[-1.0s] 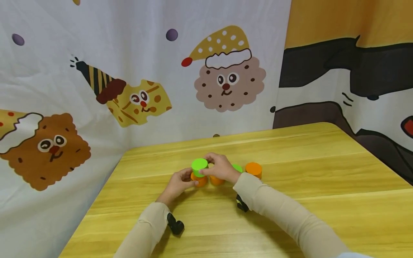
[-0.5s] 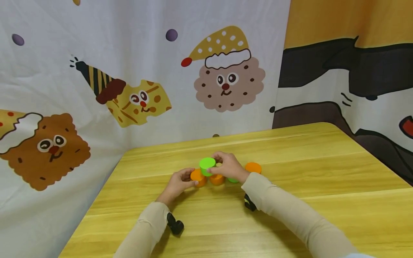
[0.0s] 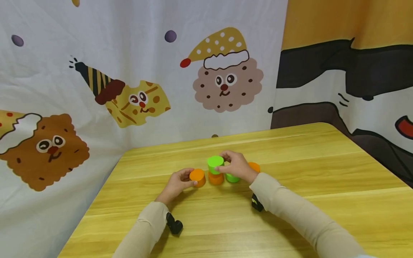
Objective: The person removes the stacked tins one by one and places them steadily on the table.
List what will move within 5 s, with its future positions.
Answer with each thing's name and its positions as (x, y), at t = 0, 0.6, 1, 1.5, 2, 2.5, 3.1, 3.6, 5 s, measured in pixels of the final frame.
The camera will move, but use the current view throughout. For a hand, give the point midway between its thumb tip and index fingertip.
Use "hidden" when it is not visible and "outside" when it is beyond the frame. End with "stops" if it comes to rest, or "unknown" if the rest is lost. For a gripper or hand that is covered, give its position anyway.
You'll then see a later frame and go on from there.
round green tin: (216, 164) (226, 161) (233, 161) (241, 160) (251, 158) (261, 157) (270, 160) (269, 166) (270, 168)
right hand: (217, 165) (227, 162) (235, 161) (243, 160) (253, 158) (264, 157) (274, 159) (273, 165) (273, 168)

